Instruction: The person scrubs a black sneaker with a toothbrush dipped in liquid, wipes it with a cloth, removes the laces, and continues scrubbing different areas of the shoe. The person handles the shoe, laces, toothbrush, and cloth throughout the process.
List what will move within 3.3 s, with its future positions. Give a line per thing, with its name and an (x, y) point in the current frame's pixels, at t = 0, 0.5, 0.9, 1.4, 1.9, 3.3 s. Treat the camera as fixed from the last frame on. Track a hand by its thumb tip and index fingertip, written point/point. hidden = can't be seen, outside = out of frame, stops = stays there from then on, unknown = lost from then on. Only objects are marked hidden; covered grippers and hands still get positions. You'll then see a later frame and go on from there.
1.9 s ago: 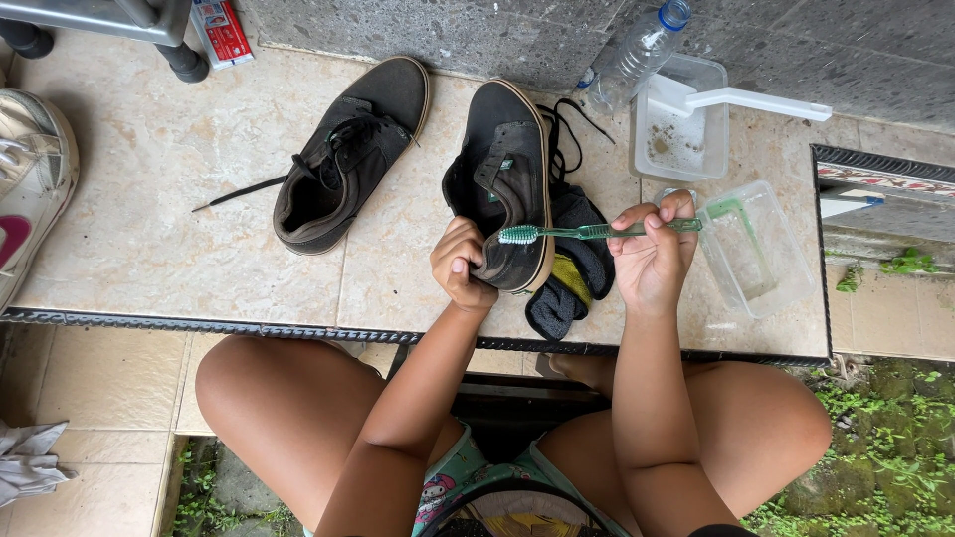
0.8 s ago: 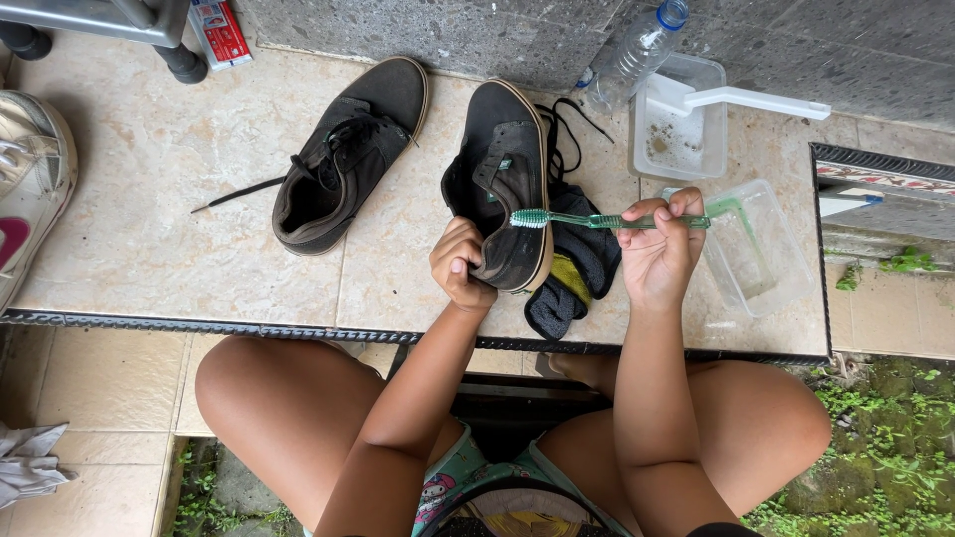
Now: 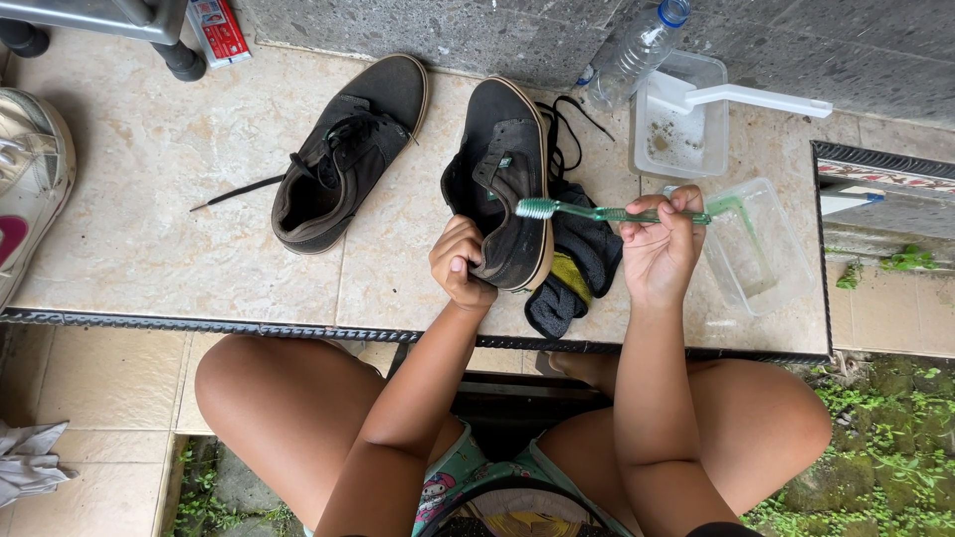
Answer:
black sneaker without laces: (503, 180) (503, 180) (504, 181) (517, 183) (524, 185) (514, 206)
green toothbrush: (613, 213) (608, 210) (608, 211) (611, 201) (669, 187) (710, 185)
left hand: (455, 264)/(480, 272) (455, 263)/(480, 271) (456, 262)/(481, 272) (479, 259)/(498, 274) (530, 261)/(516, 283) (467, 198)/(466, 203)
right hand: (668, 206)/(681, 210) (653, 200)/(666, 204) (652, 196)/(663, 199) (652, 191)/(665, 198) (708, 194)/(721, 203) (769, 206)/(780, 204)

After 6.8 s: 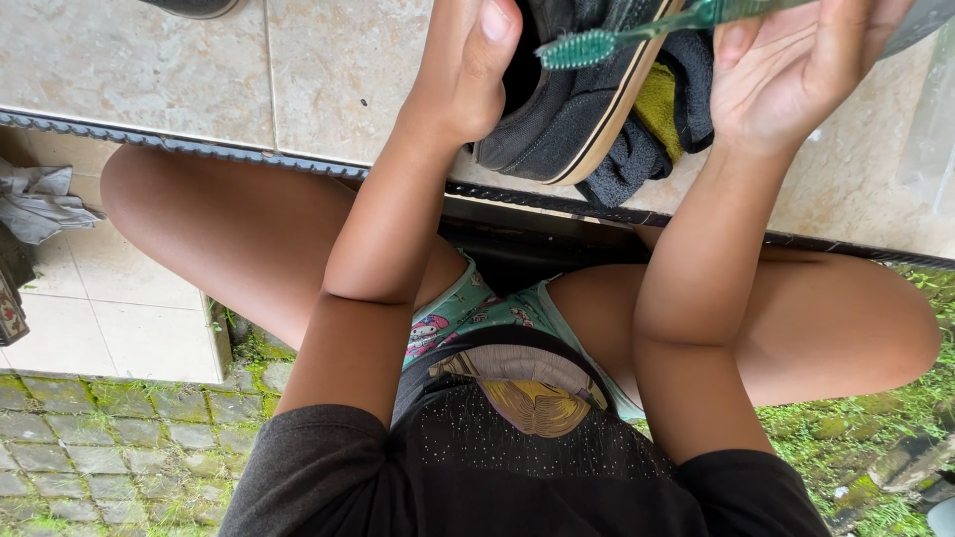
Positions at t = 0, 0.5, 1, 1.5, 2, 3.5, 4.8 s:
green toothbrush: (701, 16) hidden hidden hidden hidden outside (771, 2)

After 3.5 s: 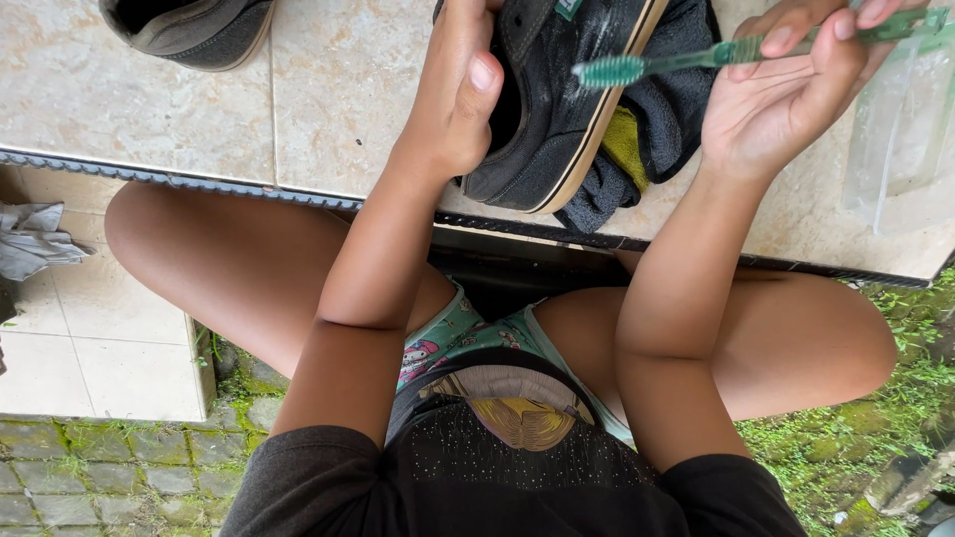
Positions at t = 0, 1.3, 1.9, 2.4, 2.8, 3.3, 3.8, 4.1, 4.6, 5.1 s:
black sneaker without laces: (561, 92) (562, 92) (559, 86) (561, 94) (565, 88) (566, 79) (561, 77) (565, 77) (564, 77) (571, 71)
green toothbrush: (754, 49) (704, 54) (691, 76) (689, 38) (839, 11) outside outside outside outside (721, 33)
left hand: (483, 64)/outside (486, 71)/(535, 1) (488, 77)/outside (483, 70)/(526, 33) (484, 75)/outside (477, 68)/outside (473, 67)/outside (478, 71)/outside (479, 68)/outside (483, 66)/outside
right hand: (843, 21)/(858, 19) (773, 24)/(788, 15) (759, 30)/(775, 31) (767, 18)/outside (866, 15)/outside outside outside outside outside (810, 24)/(854, 10)

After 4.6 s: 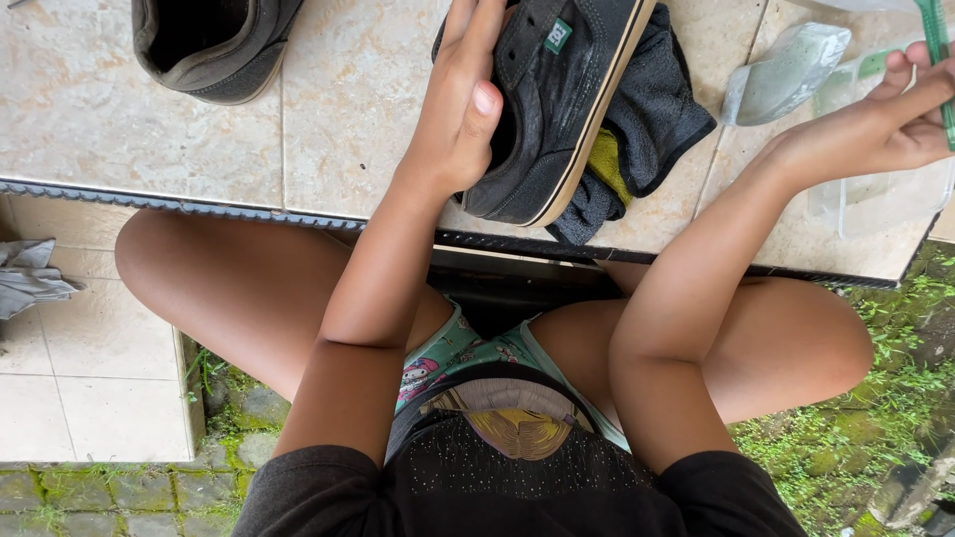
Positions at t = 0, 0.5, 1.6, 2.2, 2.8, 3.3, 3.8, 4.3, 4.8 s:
green toothbrush: (937, 45) (688, 62) (674, 79) (665, 63) (668, 85) (699, 70) (708, 26) (669, 45) (666, 58)
right hand: (947, 79)/outside (763, 52)/(799, 40) (727, 60)/(769, 47) (717, 57)/(760, 41) (728, 50)/(766, 35) (764, 46)/(812, 34) (768, 37)/(814, 33) (724, 58)/(761, 57) (715, 74)/(749, 79)

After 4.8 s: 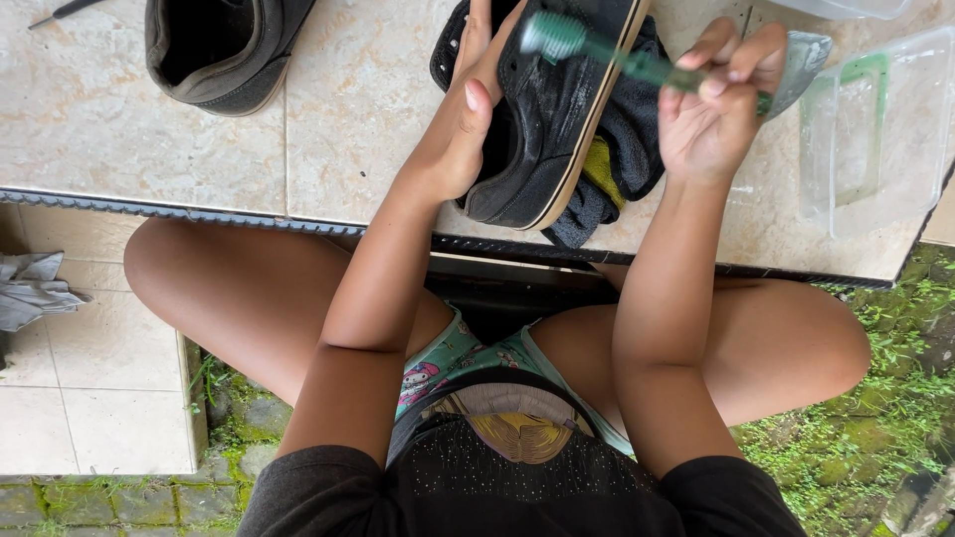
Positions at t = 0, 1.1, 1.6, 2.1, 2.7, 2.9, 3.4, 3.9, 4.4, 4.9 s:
black sneaker without laces: (549, 101) (549, 58) (541, 61) (541, 65) (537, 64) (539, 62) (541, 66) (547, 67) (544, 73) (584, 117)
green toothbrush: (649, 69) outside outside (924, 17) (645, 48) (665, 40) (653, 68) (657, 90) (671, 93) (852, 21)
left hand: (477, 89)/outside (465, 81)/outside (466, 90)/outside (466, 90)/outside (446, 90)/outside (446, 97)/outside (448, 99)/outside (452, 98)/outside (433, 75)/outside (525, 246)/(532, 220)
right hand: (696, 83)/(728, 88) outside outside outside (717, 65)/(734, 71) (731, 66)/(750, 73) (728, 68)/(744, 73) (733, 75)/(753, 82) (776, 66)/(789, 76) (894, 80)/(895, 89)

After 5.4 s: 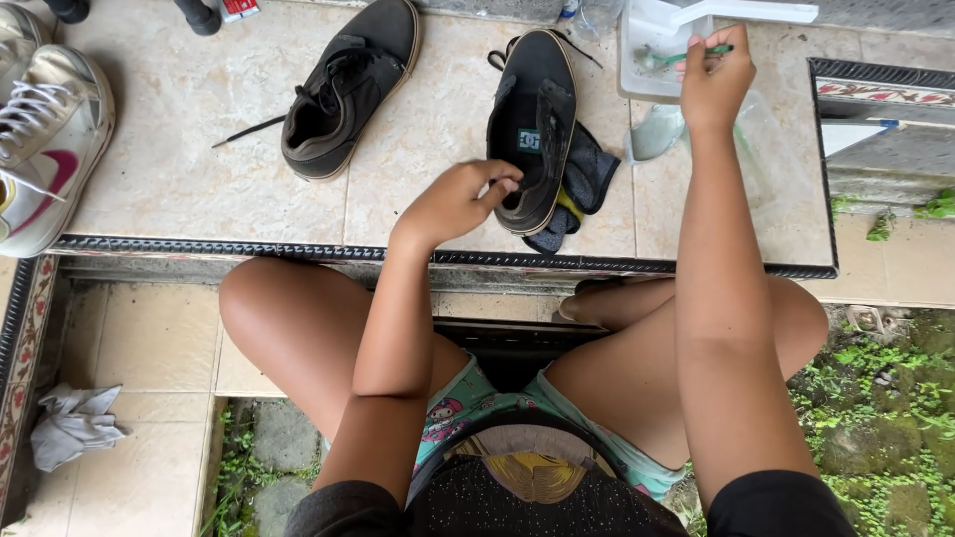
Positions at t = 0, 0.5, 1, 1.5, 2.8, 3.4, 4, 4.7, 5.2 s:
black sneaker without laces: (533, 131) (532, 132) (528, 132) (505, 121) (508, 124) (506, 123) (512, 127) (512, 121) (502, 115)
green toothbrush: (683, 55) (725, 77) (745, 93) (641, 145) (614, 139) (622, 139) (629, 140) (658, 152) (622, 153)
left hand: (508, 190)/(511, 191) (527, 211)/(518, 210) (538, 170)/(543, 172) (482, 152)/(496, 149) (486, 149)/(499, 153) (482, 150)/(497, 154) (493, 154)/(505, 156) (495, 153)/(490, 181) (485, 155)/(498, 153)
right hand: (697, 35)/(703, 49) (744, 78)/(749, 84) (789, 110)/(786, 126) (707, 128)/(727, 129) (675, 130)/(692, 130) unknown

